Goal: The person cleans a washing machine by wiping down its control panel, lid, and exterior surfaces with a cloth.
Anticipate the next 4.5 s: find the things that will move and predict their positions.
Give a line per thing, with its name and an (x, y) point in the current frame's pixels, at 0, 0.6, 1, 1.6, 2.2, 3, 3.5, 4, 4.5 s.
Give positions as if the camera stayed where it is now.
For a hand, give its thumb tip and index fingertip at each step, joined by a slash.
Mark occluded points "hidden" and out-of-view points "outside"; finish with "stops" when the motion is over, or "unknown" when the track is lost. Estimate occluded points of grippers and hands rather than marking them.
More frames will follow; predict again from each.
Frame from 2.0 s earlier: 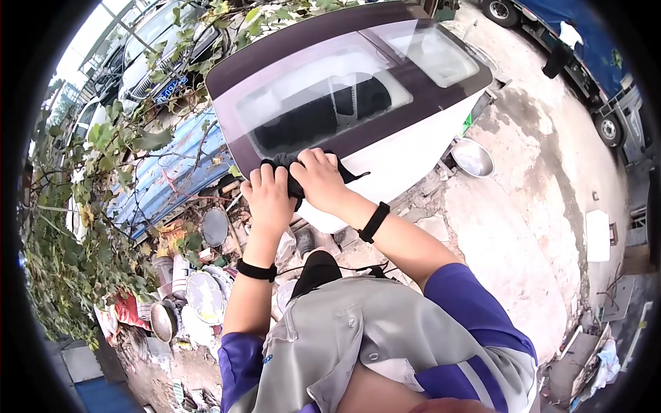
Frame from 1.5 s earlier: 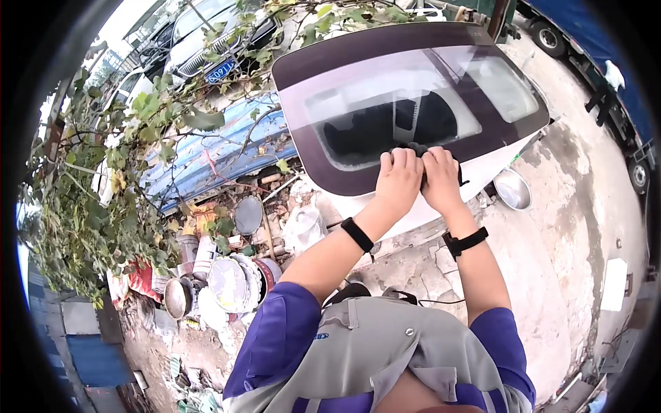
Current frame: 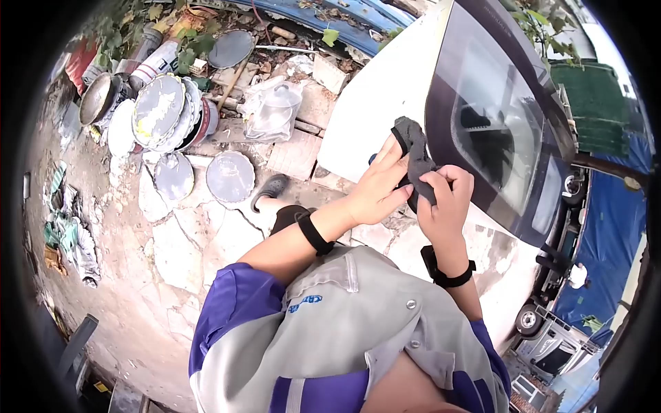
gray and navy cleaning cloth: (415, 157) (411, 67) (404, 82) (419, 96) (429, 80) (457, 1) (441, 24) (452, 10) (428, 58)
left hand: (408, 186)/(423, 154) (420, 66)/(426, 52) (389, 70)/(386, 51) (410, 107)/(426, 89) (417, 92)/(429, 79) (462, 3)/outside (436, 42)/(453, 22) (450, 14)/(451, 2) (400, 66)/(415, 61)
right hand: (428, 187)/(426, 176) (421, 85)/(415, 60) (436, 100)/(435, 79) (437, 135)/(433, 100) (406, 122)/(428, 82) (459, 18)/outside (444, 26)/(462, 26) outside/(471, 6) (438, 57)/(450, 53)

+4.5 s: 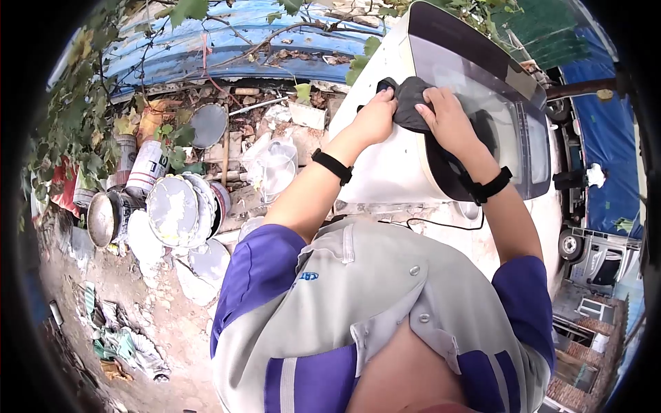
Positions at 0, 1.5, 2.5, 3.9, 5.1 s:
gray and navy cleaning cloth: (409, 104) (417, 164) (417, 195) (445, 202) (506, 199)
left hand: (387, 115)/(396, 104) (410, 165)/(398, 131) (406, 181)/(402, 168) (442, 209)/(438, 203) (504, 210)/(505, 204)
right hand: (419, 108)/(427, 99) (435, 200)/(431, 186) (436, 213)/(439, 202) (457, 199)/(449, 199) (510, 198)/(503, 194)

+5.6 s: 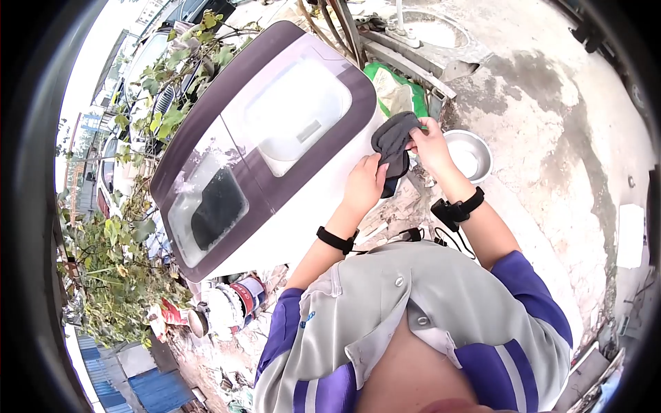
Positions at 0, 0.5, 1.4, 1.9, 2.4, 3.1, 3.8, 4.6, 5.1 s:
gray and navy cleaning cloth: (393, 146) (386, 152) (363, 171) (358, 151) (359, 169) (363, 168) (314, 153) (329, 109) (336, 115)
left hand: (385, 167)/(378, 154) (404, 182)/(385, 149) (372, 186)/(364, 158) (335, 154)/(362, 149) (344, 176)/(341, 150) (286, 159)/(284, 146) (306, 169)/(285, 155) (345, 126)/(320, 110) (352, 140)/(322, 121)
right hand: (410, 127)/(410, 124) (386, 142)/(388, 144) (350, 128)/(346, 137) (372, 169)/(383, 148) (384, 169)/(386, 151) (429, 143)/(434, 107) (323, 146)/(316, 128) (338, 107)/(324, 85) (345, 116)/(340, 95)

